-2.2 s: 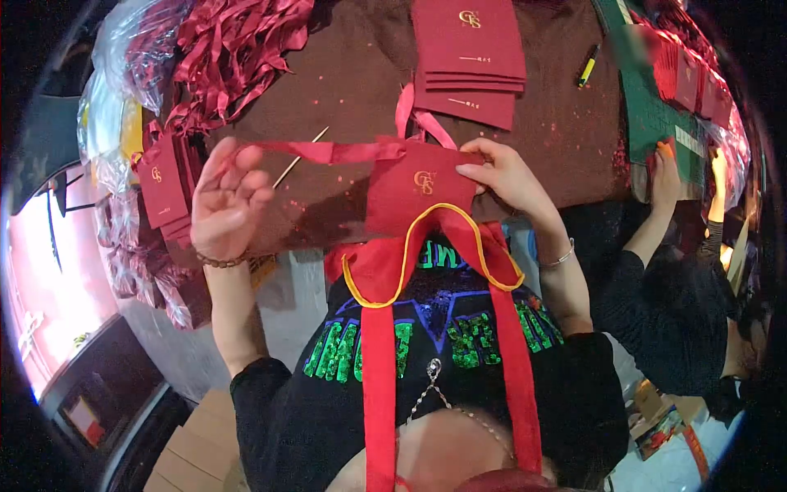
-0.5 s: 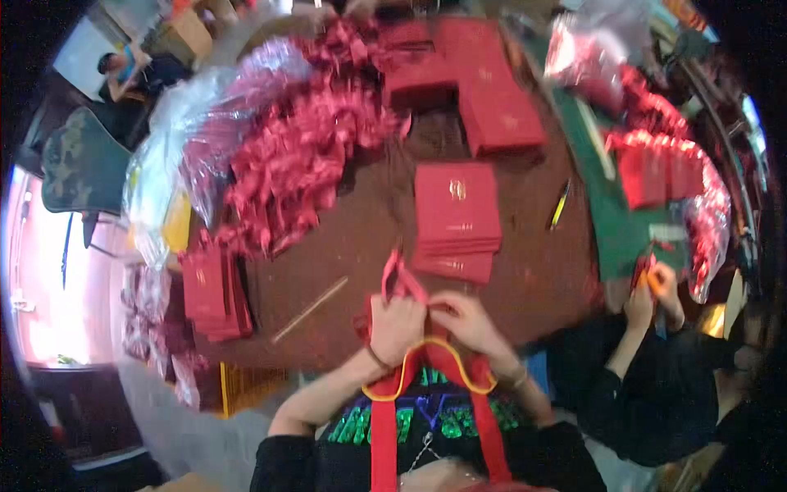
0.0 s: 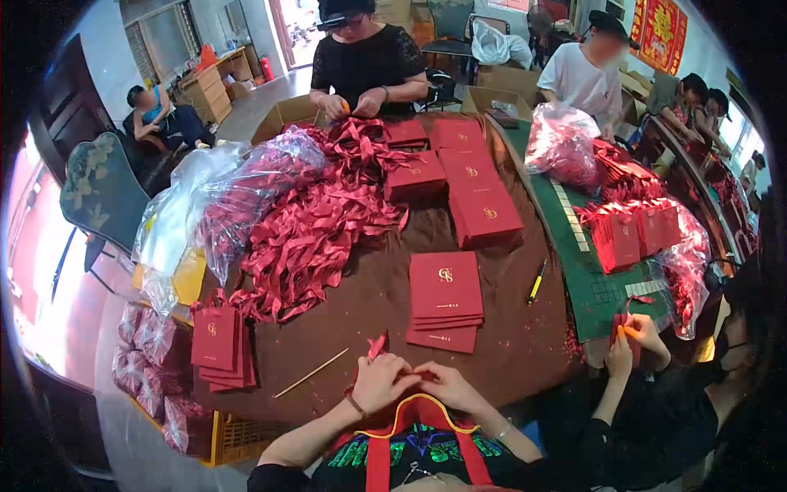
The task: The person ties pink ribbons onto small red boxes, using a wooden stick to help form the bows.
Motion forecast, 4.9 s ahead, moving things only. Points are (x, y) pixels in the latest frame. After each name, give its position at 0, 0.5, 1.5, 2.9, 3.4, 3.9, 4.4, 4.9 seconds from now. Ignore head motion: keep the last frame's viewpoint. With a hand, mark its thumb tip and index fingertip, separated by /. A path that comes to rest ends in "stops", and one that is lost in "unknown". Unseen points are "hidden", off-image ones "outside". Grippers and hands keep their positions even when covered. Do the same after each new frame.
red paper gift bag with ribbon handles: (400, 396) (392, 401) (391, 405) (390, 410) (393, 409) (394, 407) (400, 389) (402, 381)
pink satin ribbon: (376, 389) (390, 392) (382, 394) (371, 402) (373, 398) (386, 395) (401, 323) (418, 353)
left hand: (412, 378)/(406, 369) (412, 373)/(409, 375) (406, 376)/(406, 378) (386, 368)/(391, 332) (375, 361)/(375, 355) (414, 369)/(410, 369) (390, 286)/(388, 291) (377, 371)/(379, 351)
right hand: (417, 386)/(414, 374) (409, 388)/(416, 374) (409, 386)/(413, 377) (415, 395)/(416, 388) (420, 392)/(421, 384) (417, 389)/(419, 374) (423, 377)/(426, 355) (429, 362)/(425, 353)

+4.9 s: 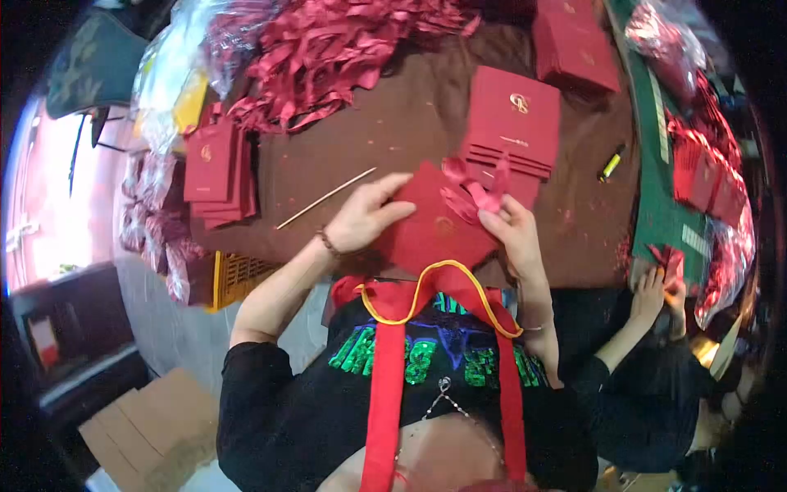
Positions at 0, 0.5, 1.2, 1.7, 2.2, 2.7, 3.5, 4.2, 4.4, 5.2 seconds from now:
red paper gift bag with ribbon handles: (437, 224) (338, 173) (218, 172) (200, 175) stops
pink satin ribbon: (470, 194) (335, 132) (215, 128) hidden hidden hidden hidden hidden hidden hidden
stack of flat red paper bags: (514, 119) (514, 119) (514, 119) (514, 119) (505, 122) (491, 112) stops
flat red paper gift bag: hidden hidden hidden hidden hidden (481, 177) (473, 216) (472, 214) (475, 209) (466, 227)
pink satin ribbon: hidden hidden hidden hidden hidden hidden (389, 95) (387, 147) (364, 119) (359, 151)
left hand: (411, 209)/(417, 181) (279, 207)/(251, 148) (247, 168)/(225, 136) (268, 122)/(255, 103) (486, 138)/(465, 114) (456, 176)/(436, 167) (385, 97)/(387, 79) (358, 115)/(353, 103) (343, 97)/(354, 79) (437, 186)/(433, 185)
right hand: (481, 212)/(477, 197) (456, 205)/(451, 187) (510, 194)/(507, 187) (560, 152)/(565, 141) (535, 150)/(545, 146) (486, 137)/(496, 106) (452, 186)/(454, 169) (496, 181)/(501, 165) (484, 190)/(496, 168) (472, 197)/(477, 186)

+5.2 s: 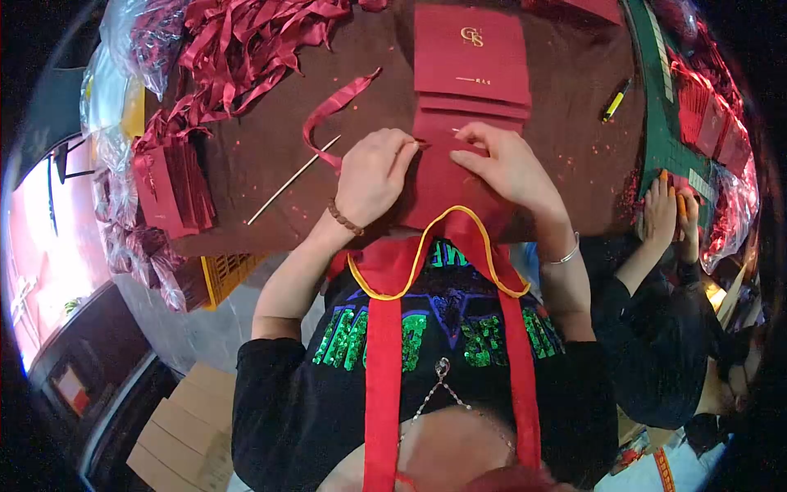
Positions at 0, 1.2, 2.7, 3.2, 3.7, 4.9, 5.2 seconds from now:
flat red paper gift bag: (455, 191) (452, 192) (442, 189) (438, 189) (438, 193) (439, 196) (433, 194)
pink satin ribbon: (312, 123) (308, 126) (317, 134) (314, 139) (312, 140) (317, 129) (318, 126)
right hand: (458, 155)/(463, 140) (434, 157)/(431, 137) (439, 156)/(434, 139) (436, 162)/(427, 143) (433, 165)/(426, 146) (434, 166)/(427, 152) (430, 159)/(431, 146)

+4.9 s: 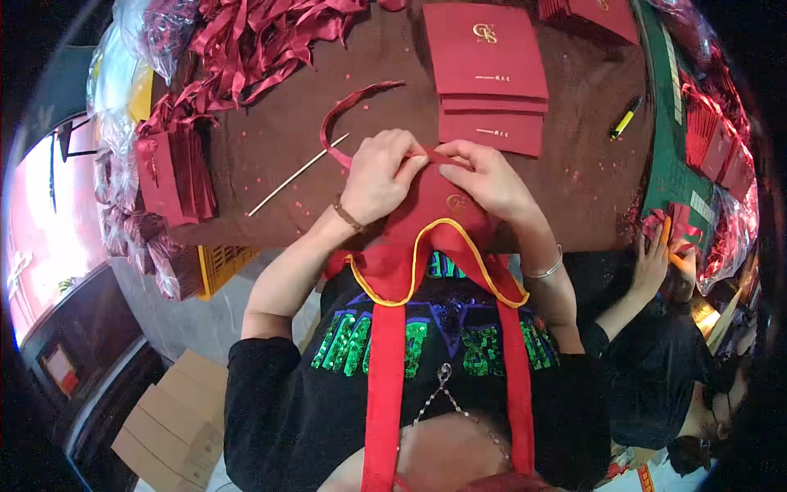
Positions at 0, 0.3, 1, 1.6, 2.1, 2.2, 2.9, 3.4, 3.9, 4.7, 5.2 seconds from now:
flat red paper gift bag: (445, 203) (439, 200) (457, 194) (457, 190) (455, 206) (455, 203) (441, 195) (444, 194) stops
pink satin ribbon: (327, 127) (328, 124) (336, 114) (348, 123) (366, 118) (363, 117) (346, 128) stops
left hand: (423, 160)/(413, 158) (421, 161)/(413, 156) (423, 154)/(422, 146) (418, 153)/(418, 142) (415, 173)/(422, 165) (416, 170)/(422, 161) (404, 158)/(402, 148) (418, 160)/(413, 155) (420, 161)/(414, 157) (419, 158)/(413, 153) (423, 163)/(413, 159)
right hand: (442, 172)/(436, 157) (438, 165)/(440, 152) (446, 158)/(438, 144) (445, 158)/(442, 140) (438, 161)/(433, 150) (436, 160)/(431, 150) (447, 168)/(442, 159) (446, 167)/(436, 154) stops

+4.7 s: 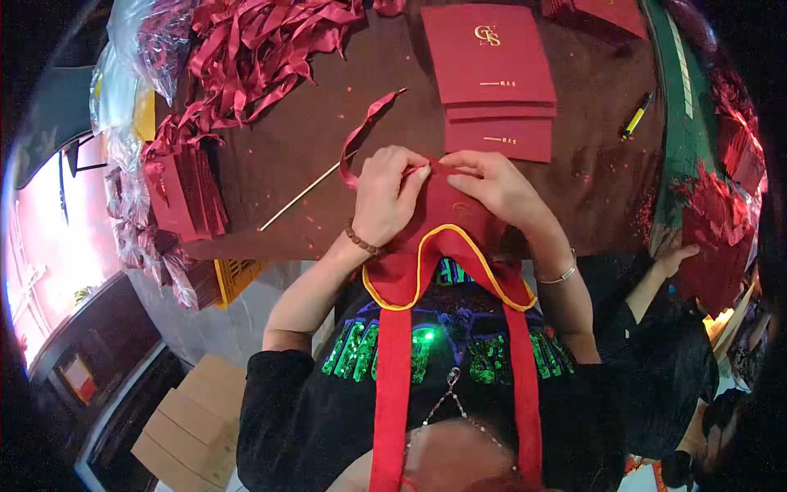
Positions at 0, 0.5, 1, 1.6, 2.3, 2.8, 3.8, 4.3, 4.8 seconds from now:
left hand: (425, 172)/(419, 167) (429, 176)/(419, 173) (429, 177)/(419, 174) (432, 179)/(420, 175) (433, 178)/(424, 173) (418, 176)/(408, 172) (420, 173)/(411, 171) (420, 181)/(412, 177) (414, 185)/(406, 181)
right hand: (452, 180)/(440, 164) (454, 182)/(442, 166) (454, 182)/(442, 167) (451, 181)/(442, 171) (446, 185)/(441, 171) (435, 180)/(426, 162) (439, 177)/(428, 165) (440, 183)/(430, 171) (439, 184)/(429, 172)

